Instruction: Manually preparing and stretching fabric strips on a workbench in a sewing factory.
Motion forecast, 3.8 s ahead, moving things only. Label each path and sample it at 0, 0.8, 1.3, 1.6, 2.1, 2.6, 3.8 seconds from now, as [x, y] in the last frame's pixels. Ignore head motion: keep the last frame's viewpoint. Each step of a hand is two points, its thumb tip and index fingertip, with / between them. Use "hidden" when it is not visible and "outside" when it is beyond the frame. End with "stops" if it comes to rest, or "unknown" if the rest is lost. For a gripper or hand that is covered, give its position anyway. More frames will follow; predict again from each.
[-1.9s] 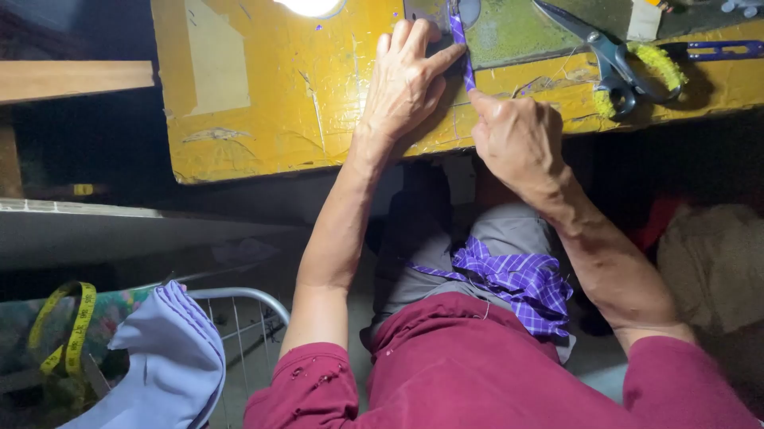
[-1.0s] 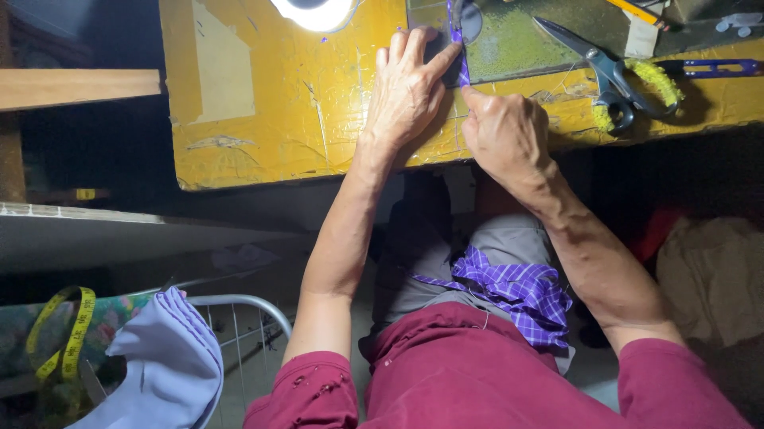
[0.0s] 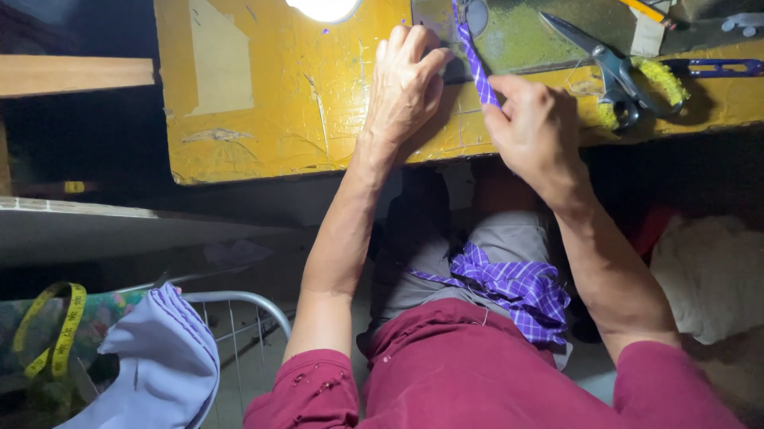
purple plaid fabric strip: [479, 74] [477, 80] [474, 76] [472, 71] [468, 55] [468, 58] [471, 67]
left hand: [430, 60]/[444, 59] [441, 93]/[469, 69] [441, 90]/[472, 64] [437, 86]/[470, 56] [434, 71]/[462, 33] [428, 65]/[445, 43] [437, 75]/[465, 47]
right hand: [484, 100]/[483, 95] [499, 128]/[485, 91] [489, 130]/[479, 96] [489, 122]/[478, 84] [481, 99]/[472, 63] [481, 79]/[470, 67] [483, 113]/[472, 78]

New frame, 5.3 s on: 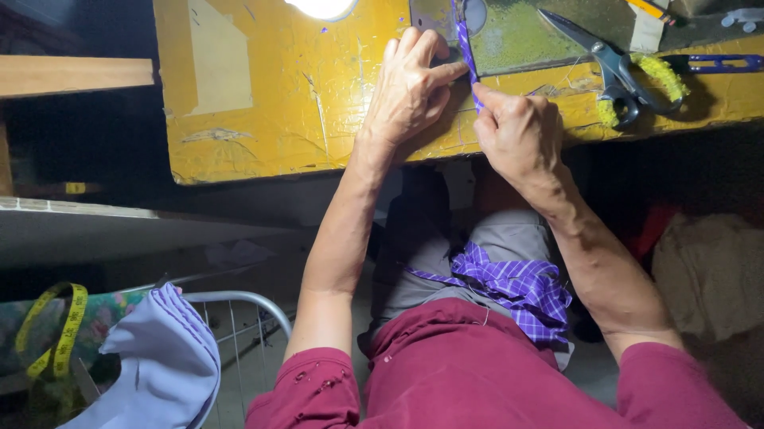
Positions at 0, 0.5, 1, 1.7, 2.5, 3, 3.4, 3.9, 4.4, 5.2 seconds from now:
purple plaid fabric strip: [472, 69] [472, 69] [469, 63] [463, 42] [472, 68] [470, 64] [468, 58] [463, 42] [465, 52] [471, 62]
left hand: [438, 82]/[466, 66] [435, 77]/[469, 55] [432, 72]/[464, 44] [420, 56]/[441, 28] [433, 71]/[466, 56] [433, 73]/[465, 51] [428, 67]/[460, 41] [418, 59]/[437, 20] [418, 59]/[433, 24] [435, 78]/[467, 50]
right hand: [490, 112]/[478, 81] [483, 116]/[475, 87] [481, 103]/[474, 72] [471, 69]/[464, 43] [489, 107]/[477, 79] [479, 114]/[473, 84] [474, 104]/[469, 71] [475, 79]/[469, 63] [481, 66]/[478, 84] [487, 113]/[477, 80]

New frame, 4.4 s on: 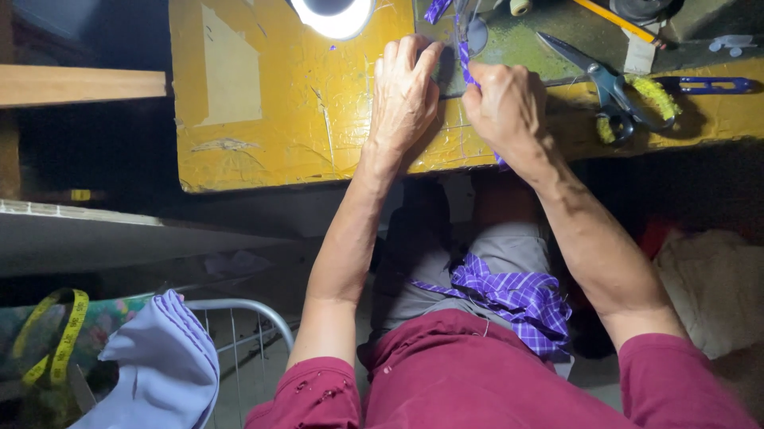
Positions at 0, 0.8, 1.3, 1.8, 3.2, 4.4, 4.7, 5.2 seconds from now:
purple plaid fabric strip: [467, 72] [473, 81] [470, 74] [466, 64] [472, 84] [465, 62] [479, 105] [477, 92]
left hand: [422, 77]/[437, 45] [438, 95]/[469, 70] [436, 86]/[464, 63] [425, 81]/[445, 43] [437, 91]/[471, 62] [426, 78]/[436, 44] [419, 76]/[428, 40] [448, 90]/[472, 82]
right hand: [482, 84]/[479, 102] [487, 129]/[478, 98] [482, 122]/[476, 97] [477, 103]/[472, 78] [488, 124]/[479, 96] [473, 85]/[467, 63] [472, 81]/[471, 62] [481, 103]/[479, 88]

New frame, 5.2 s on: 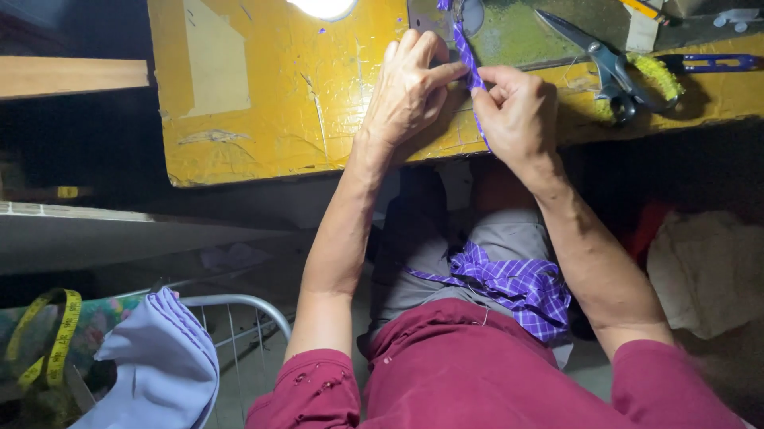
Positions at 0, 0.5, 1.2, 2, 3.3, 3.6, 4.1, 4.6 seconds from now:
purple plaid fabric strip: [474, 76] [468, 69] [465, 52] [465, 53] [480, 75] [486, 88] stops
left hand: [443, 75]/[468, 66] [439, 75]/[467, 69] [430, 74]/[462, 49] [415, 67]/[434, 27] [441, 66]/[470, 44] [434, 71]/[466, 49] stops
right hand: [478, 88]/[476, 72] [482, 96]/[473, 68] [475, 99]/[470, 63] [469, 63]/[462, 33] [485, 74]/[482, 51] [489, 48]/[483, 55] [478, 41]/[481, 47] [487, 39]/[487, 45]

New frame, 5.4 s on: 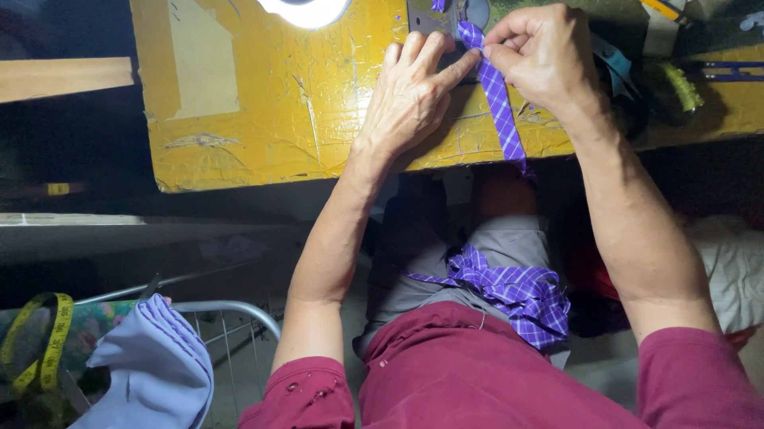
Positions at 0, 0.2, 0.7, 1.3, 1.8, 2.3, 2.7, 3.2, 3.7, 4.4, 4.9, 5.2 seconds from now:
purple plaid fabric strip: [495, 93] [496, 92] [496, 94] [494, 89] [494, 89] [490, 91] [489, 91] [489, 88] [486, 88] [484, 82] [476, 70] [476, 68]
left hand: [432, 83]/[475, 48] [435, 79]/[475, 47] [432, 79]/[476, 43] [432, 82]/[474, 43] [435, 79]/[474, 44] [435, 83]/[467, 43] [434, 85]/[466, 48] [467, 31]/[462, 66] [456, 52]/[453, 59] [455, 72]/[471, 52] [435, 72]/[462, 47] [440, 73]/[469, 47]
right hand: [490, 46]/[485, 45] [491, 41]/[489, 43] [498, 29]/[493, 41] [498, 35]/[478, 41] [500, 46]/[480, 37] [504, 55]/[478, 52] [484, 50]/[479, 40] [480, 39]/[480, 42] [477, 84]/[482, 76] [498, 98]/[485, 52] [495, 98]/[477, 55] [489, 98]/[478, 61]

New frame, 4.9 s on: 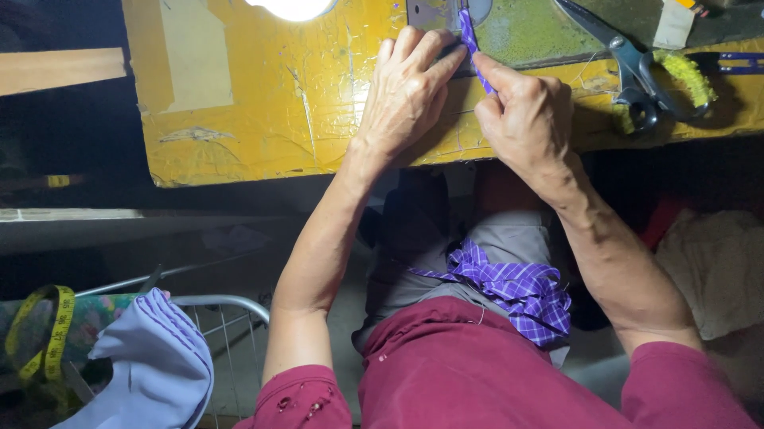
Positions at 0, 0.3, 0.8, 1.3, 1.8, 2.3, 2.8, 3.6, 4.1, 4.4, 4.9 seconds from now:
purple plaid fabric strip: [477, 67] [478, 65] [472, 58] [470, 50] [466, 41] [465, 34] [474, 76] [474, 64] [470, 53] [467, 44] [479, 88]
left hand: [435, 69]/[464, 43] [440, 69]/[471, 42] [449, 66]/[470, 45] [430, 55]/[462, 39] [432, 46]/[460, 24] [441, 39]/[462, 17] [443, 76]/[462, 54] [455, 77]/[474, 54] [442, 60]/[466, 34] [431, 39]/[464, 17] [434, 96]/[472, 69]
right hand: [497, 97]/[480, 51] [491, 97]/[480, 57] [488, 112]/[478, 78] [481, 95]/[470, 62] [481, 81]/[464, 46] [476, 70]/[464, 30] [482, 110]/[473, 88] [487, 129]/[483, 107] [481, 112]/[474, 72] [478, 100]/[468, 57] [488, 125]/[481, 106]

